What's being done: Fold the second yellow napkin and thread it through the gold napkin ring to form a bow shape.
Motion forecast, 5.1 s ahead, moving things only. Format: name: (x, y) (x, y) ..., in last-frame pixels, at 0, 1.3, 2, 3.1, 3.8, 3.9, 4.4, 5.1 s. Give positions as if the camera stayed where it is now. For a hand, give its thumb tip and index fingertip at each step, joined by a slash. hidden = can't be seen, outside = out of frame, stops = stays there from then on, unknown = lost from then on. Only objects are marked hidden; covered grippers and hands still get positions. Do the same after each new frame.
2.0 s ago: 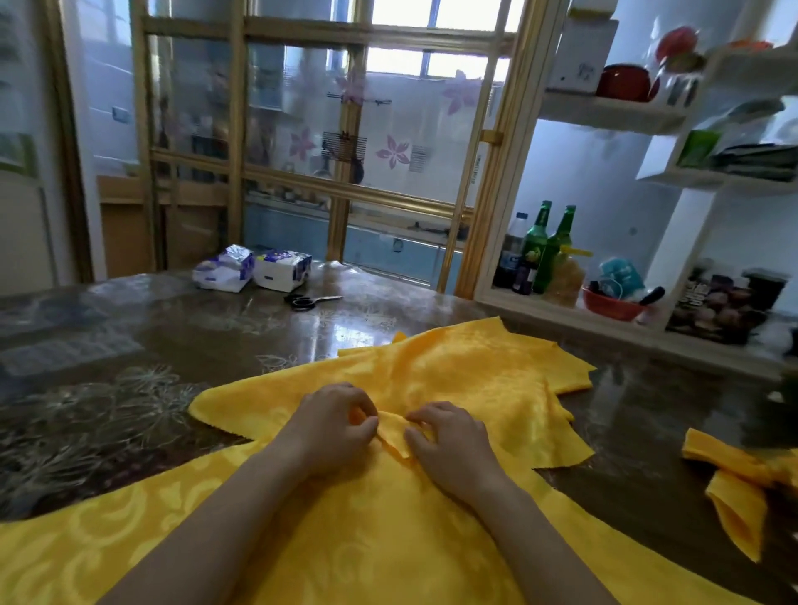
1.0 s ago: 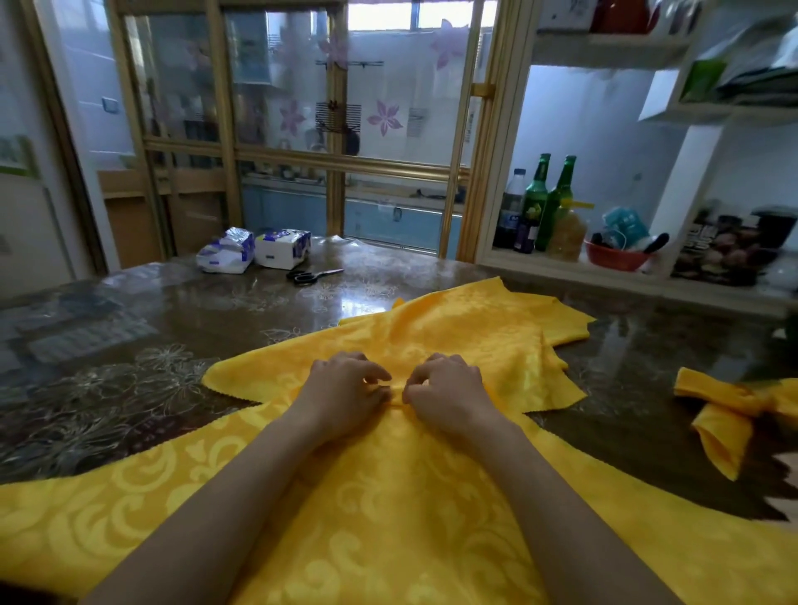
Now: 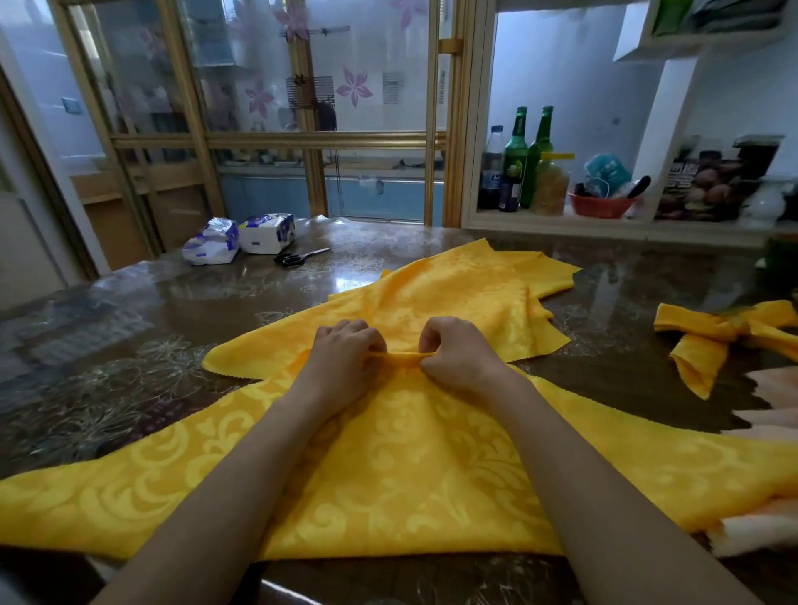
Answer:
yellow cloth napkin: (399, 455) (399, 466) (411, 457) (414, 459) (416, 458) (420, 455) (427, 469) (419, 464)
left hand: (376, 351)/(387, 341) (369, 392)/(378, 382) (376, 370)/(393, 358) (368, 395)/(377, 381) (389, 390)/(386, 372) (390, 391)/(391, 375) (383, 414)/(400, 397) (394, 420)/(392, 396)
right hand: (429, 358)/(420, 353) (428, 381)/(415, 382) (448, 378)/(424, 365) (451, 406)/(443, 399) (433, 402)/(426, 389) (452, 406)/(447, 391) (470, 432)/(461, 427) (446, 437)/(432, 404)

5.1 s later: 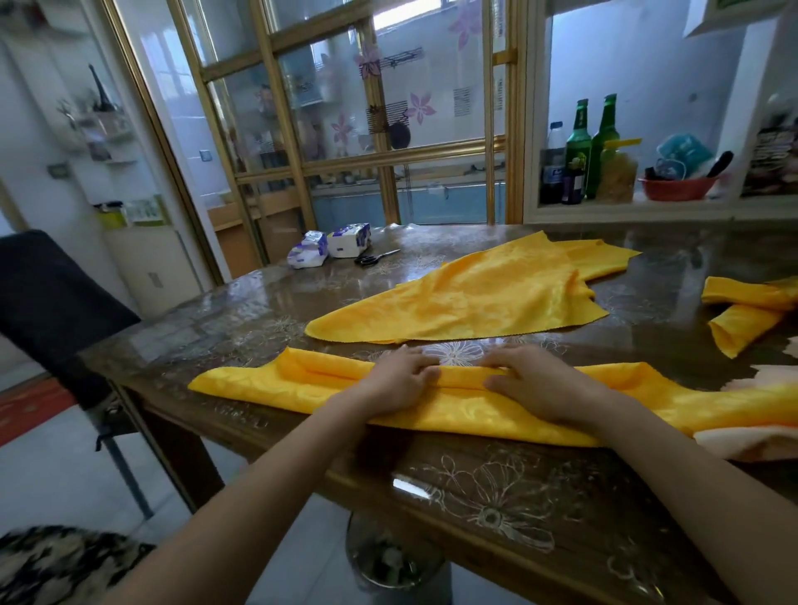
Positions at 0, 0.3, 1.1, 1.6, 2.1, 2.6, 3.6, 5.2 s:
yellow cloth napkin: (459, 399) (453, 394) (461, 400) (455, 386) (461, 387) (466, 390) (411, 391) (512, 382)
left hand: (439, 365)/(440, 351) (411, 368)/(414, 358) (432, 367)/(436, 357) (408, 360)/(420, 352) (423, 372)/(430, 355) (448, 386)/(467, 353) (331, 374)/(342, 354) (480, 355)/(479, 399)
right hand: (478, 376)/(470, 355) (492, 367)/(482, 357) (484, 376)/(474, 372) (490, 367)/(475, 362) (491, 378)/(489, 365) (474, 392)/(475, 376) (463, 376)/(454, 356) (554, 336)/(567, 323)

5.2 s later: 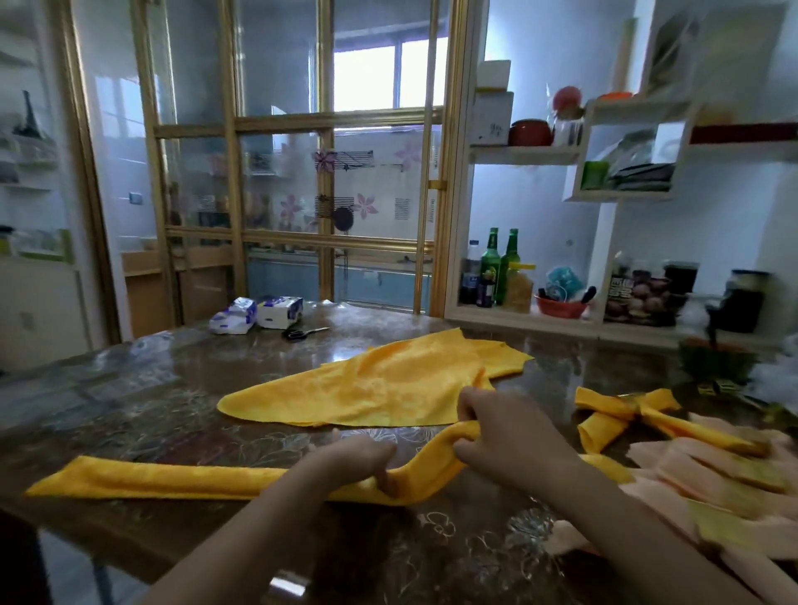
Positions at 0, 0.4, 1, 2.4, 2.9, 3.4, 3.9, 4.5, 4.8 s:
yellow cloth napkin: (418, 474) (376, 457) (372, 460) (352, 482) (372, 457) (404, 434) (531, 376) (555, 374) (499, 366)
left hand: (392, 445)/(388, 489) (408, 418)/(376, 455) (383, 460)/(379, 456) (345, 431)/(327, 445) (368, 487)/(363, 468) (421, 430)/(409, 427) (540, 369)/(525, 366) (577, 370)/(555, 370) (527, 363)/(503, 361)
right hand: (454, 432)/(465, 421) (365, 473)/(361, 454) (378, 458)/(360, 453) (347, 476)/(361, 475) (384, 461)/(384, 458) (423, 444)/(420, 436) (689, 396)/(681, 389) (766, 420)/(764, 427) (705, 372)/(697, 370)

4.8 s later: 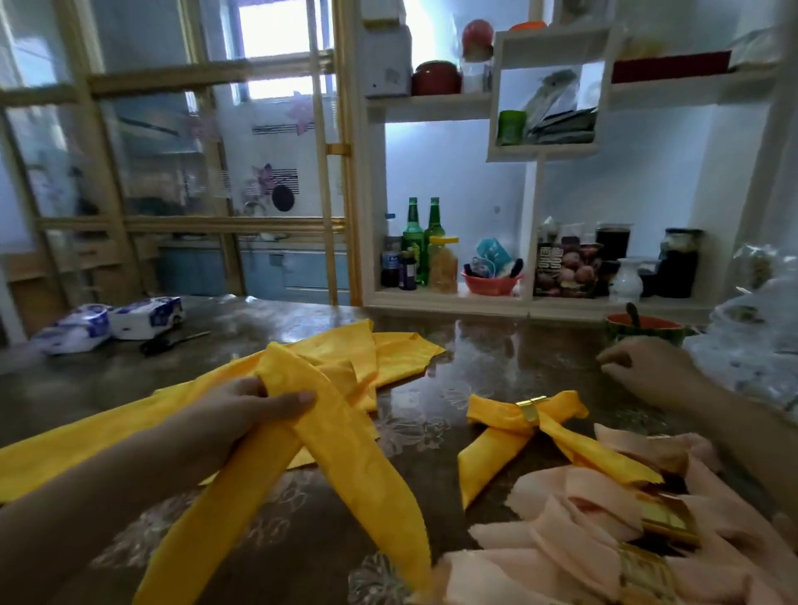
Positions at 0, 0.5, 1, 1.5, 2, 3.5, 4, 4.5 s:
yellow cloth napkin: (299, 405) (106, 555) (90, 550) (50, 567) (43, 591) (93, 564) (116, 550) (122, 541)
gold napkin ring: hidden (168, 496) (153, 570) (185, 561) (196, 552) (110, 517) (124, 528) (173, 498)
left hand: (329, 402)/(323, 390) (104, 541)/(21, 465) outside/(199, 533) (156, 576)/(189, 560) (184, 574)/(198, 504) (98, 536)/(115, 482) (152, 467)/(150, 428) (134, 502)/(138, 489)
right hand: (606, 365)/(600, 361) (180, 520)/(152, 525) (161, 578)/(154, 538) (163, 576)/(208, 478) (190, 565)/(184, 517) (141, 531)/(115, 526) (139, 527)/(100, 560) (170, 498)/(146, 513)

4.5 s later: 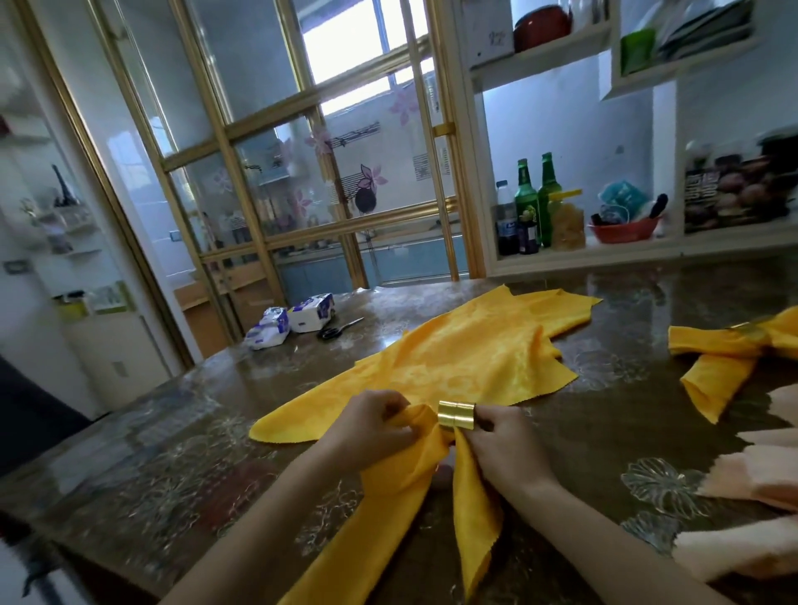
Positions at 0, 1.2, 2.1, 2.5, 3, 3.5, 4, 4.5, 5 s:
yellow cloth napkin: (424, 449) (428, 461) (410, 417) (434, 425) (414, 461) (408, 438) (387, 431) (413, 484) (425, 473)
gold napkin ring: (456, 415) (441, 433) (432, 385) (439, 401) (423, 437) (409, 419) (386, 410) (419, 461) (446, 464)
left hand: (419, 423)/(417, 414) (452, 466)/(456, 388) (420, 426)/(419, 418) (425, 409)/(439, 398) (412, 448)/(430, 452) (390, 427)/(389, 419) (378, 410)/(391, 406) (410, 455)/(409, 447) (410, 424)/(423, 484)
right hand: (453, 416)/(440, 426) (434, 425)/(434, 437) (454, 390)/(427, 388) (444, 404)/(437, 417) (440, 432)/(441, 397) (423, 425)/(417, 424) (444, 480)/(422, 446) (426, 422)/(410, 397) (414, 506)/(413, 435)

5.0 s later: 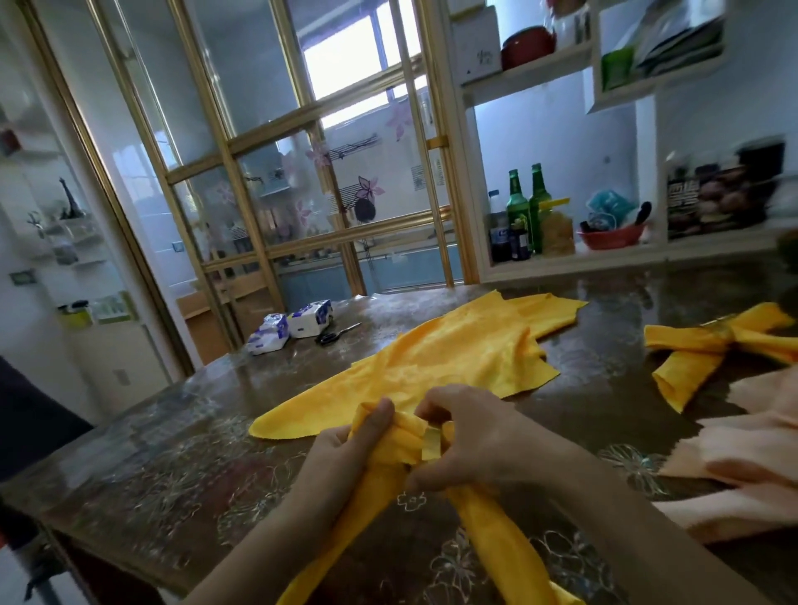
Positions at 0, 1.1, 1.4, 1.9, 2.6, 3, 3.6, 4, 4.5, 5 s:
yellow cloth napkin: (411, 449) (397, 424) (388, 434) (395, 429) (393, 418) (397, 422) (405, 417) (410, 411) (644, 410) (751, 407)
gold napkin ring: (431, 443) (392, 411) (384, 423) (389, 417) (389, 407) (390, 406) (395, 405) (394, 404) (634, 392) (746, 387)
left hand: (396, 404)/(409, 458) (412, 436)/(409, 404) (396, 410)/(406, 407) (392, 420)/(408, 403) (367, 398)/(397, 399) (372, 407)/(388, 404) (377, 400)/(386, 410) (376, 392)/(387, 418) (603, 388)/(604, 410) (739, 384)/(722, 391)
right hand: (401, 478)/(402, 418) (421, 407)/(417, 411) (402, 402)/(409, 413) (404, 401)/(406, 409) (409, 400)/(416, 393) (420, 383)/(419, 387) (428, 395)/(423, 406) (437, 396)/(445, 343) (684, 462)/(669, 439) outside/(773, 401)

